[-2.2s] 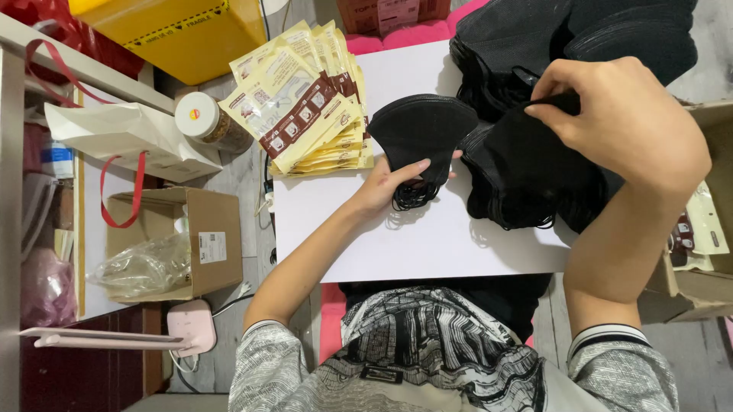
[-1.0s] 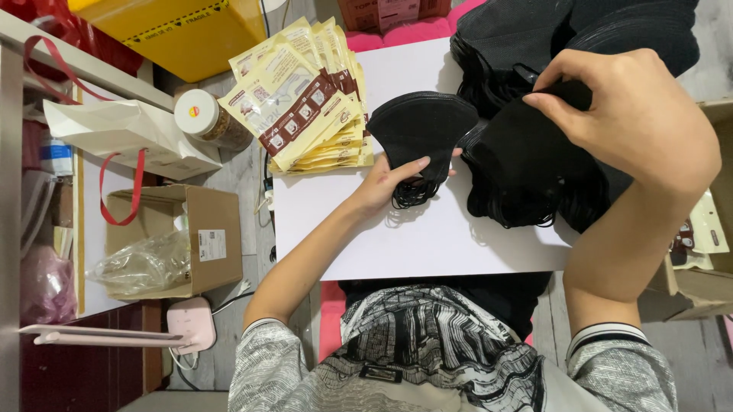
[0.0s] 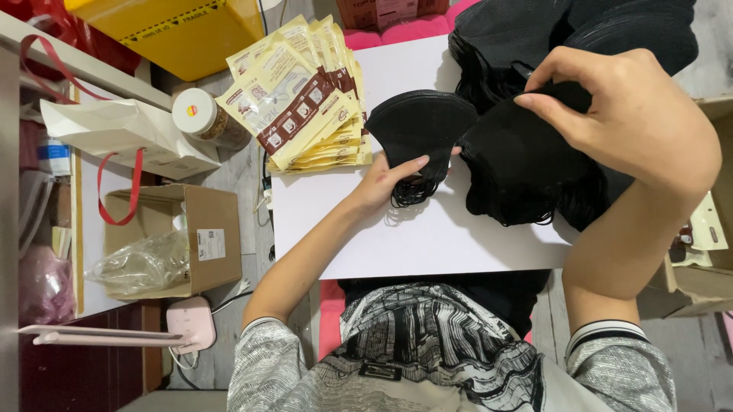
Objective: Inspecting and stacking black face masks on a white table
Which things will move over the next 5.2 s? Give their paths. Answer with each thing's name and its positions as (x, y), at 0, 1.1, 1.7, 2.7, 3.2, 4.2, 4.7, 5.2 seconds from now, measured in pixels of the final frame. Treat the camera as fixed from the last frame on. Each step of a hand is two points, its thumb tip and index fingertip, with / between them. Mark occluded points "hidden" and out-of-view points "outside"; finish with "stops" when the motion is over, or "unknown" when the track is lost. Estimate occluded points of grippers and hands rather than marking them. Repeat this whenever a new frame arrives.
black face mask: (527, 143) (524, 144) (520, 145) (511, 150) (509, 150) (506, 150) (500, 151) (449, 184)
left hand: (427, 159)/(451, 147) (426, 160)/(450, 148) (428, 159)/(447, 148) (429, 160)/(447, 164) (429, 160)/(448, 166) (429, 161)/(448, 166) (428, 163)/(442, 162) unknown
right hand: (526, 104)/(535, 94) (524, 103)/(533, 92) (520, 106)/(532, 95) (515, 111)/(522, 106) (513, 110)/(520, 107) (510, 114)/(515, 108) (505, 113)/(508, 108) (466, 162)/(457, 162)

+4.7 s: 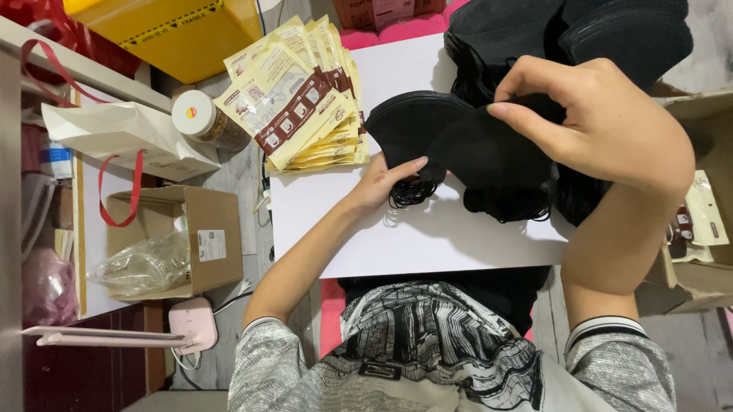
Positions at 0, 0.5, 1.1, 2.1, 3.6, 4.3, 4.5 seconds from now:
black face mask: (495, 149) (444, 182) (416, 173) (412, 157) (411, 150) stops
right hand: (498, 111)/(502, 106) (461, 160)/(452, 160) (435, 159)/(447, 148) (438, 136)/(453, 128) (434, 126)/(452, 116) stops

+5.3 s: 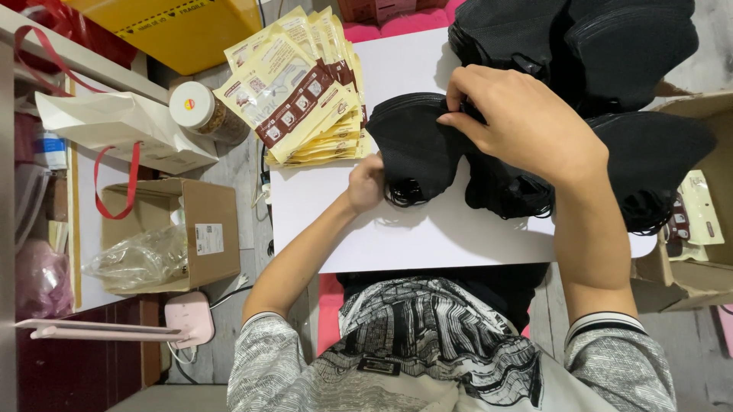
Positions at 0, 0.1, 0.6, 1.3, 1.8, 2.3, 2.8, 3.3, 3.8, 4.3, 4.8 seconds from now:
left hand: (383, 166)/(394, 158) (374, 156)/(393, 144) (425, 168)/(431, 144) (426, 168)/(432, 143) (427, 168)/(434, 144) (425, 158)/(438, 142) (425, 152)/(439, 139) (422, 151)/(432, 133) stops
right hand: (445, 119)/(464, 112) (444, 120)/(463, 112) (445, 119)/(463, 106) (448, 124)/(449, 87) (453, 125)/(453, 92) (498, 117)/(508, 91) (518, 131)/(521, 106) stops

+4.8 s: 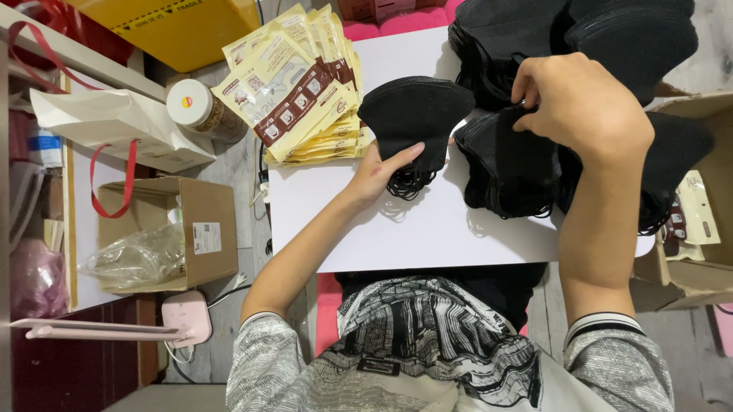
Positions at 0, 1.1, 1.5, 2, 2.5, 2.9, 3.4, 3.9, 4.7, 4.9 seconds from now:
black face mask: (511, 153) (511, 153) (511, 153) (511, 153) (513, 149) (514, 150) (519, 136) (518, 128) (516, 144) (513, 132)
right hand: (524, 130)/(521, 106) (521, 130)/(519, 112) (523, 127)/(524, 117) (526, 119)/(519, 115) (531, 114)/(523, 109) (526, 116)/(521, 115) (521, 102)/(518, 93) (511, 92)/(505, 84) (504, 106)/(520, 101) (504, 89)/(518, 89)

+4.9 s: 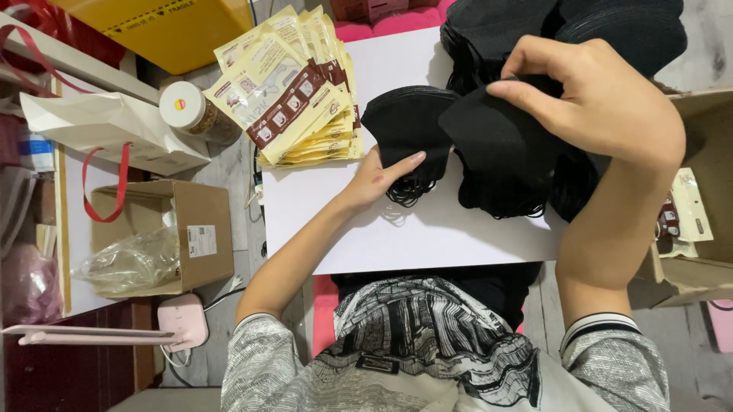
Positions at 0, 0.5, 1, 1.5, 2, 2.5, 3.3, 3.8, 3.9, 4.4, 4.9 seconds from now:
stack of black face masks: (408, 126) (392, 119) (394, 116) (402, 115) (407, 116) (409, 117) (408, 118) (406, 116) stops
black face mask: (504, 132) (471, 131) (465, 145) (457, 167) (444, 182) (438, 183) (437, 178) (433, 173) (433, 170) (420, 169) (409, 156)
left hand: (421, 157)/(424, 138) (418, 151)/(419, 133) (412, 152)/(409, 132) (414, 146)/(418, 130) (417, 149)/(414, 152) (417, 148)/(419, 136) (418, 150)/(419, 136) (418, 149)/(423, 133) (418, 150)/(422, 133) (408, 152)/(411, 133) (366, 184)/(370, 163)
right hand: (494, 88)/(509, 89) (469, 82)/(483, 86) (470, 96)/(475, 103) (478, 125)/(461, 125) (466, 150)/(443, 149) (457, 163)/(438, 155) (452, 160)/(452, 154) (450, 151)/(449, 146) (452, 151)/(449, 145) (448, 151)/(441, 140) (435, 133)/(452, 125)

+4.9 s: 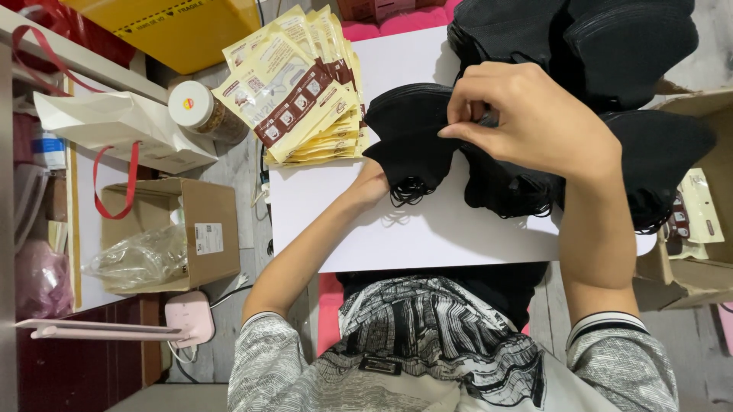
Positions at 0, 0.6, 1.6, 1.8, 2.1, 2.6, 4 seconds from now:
stack of black face masks: (409, 112) (407, 111) (409, 120) (409, 124) (410, 127) stops
black face mask: (416, 158) (411, 145) (412, 139) (412, 139) stops
left hand: (372, 185)/(376, 164) (369, 197)/(373, 173) (368, 206)/(370, 176) (404, 179)/(403, 147) (409, 177)/(408, 144) (395, 189)/(422, 139) (367, 144)/(398, 139)
right hand: (442, 135)/(460, 126) (441, 124)/(459, 117) (443, 112)/(459, 105) (443, 111)/(459, 97) (440, 112)/(445, 78) (435, 112)/(437, 83) (434, 114)/(437, 89)

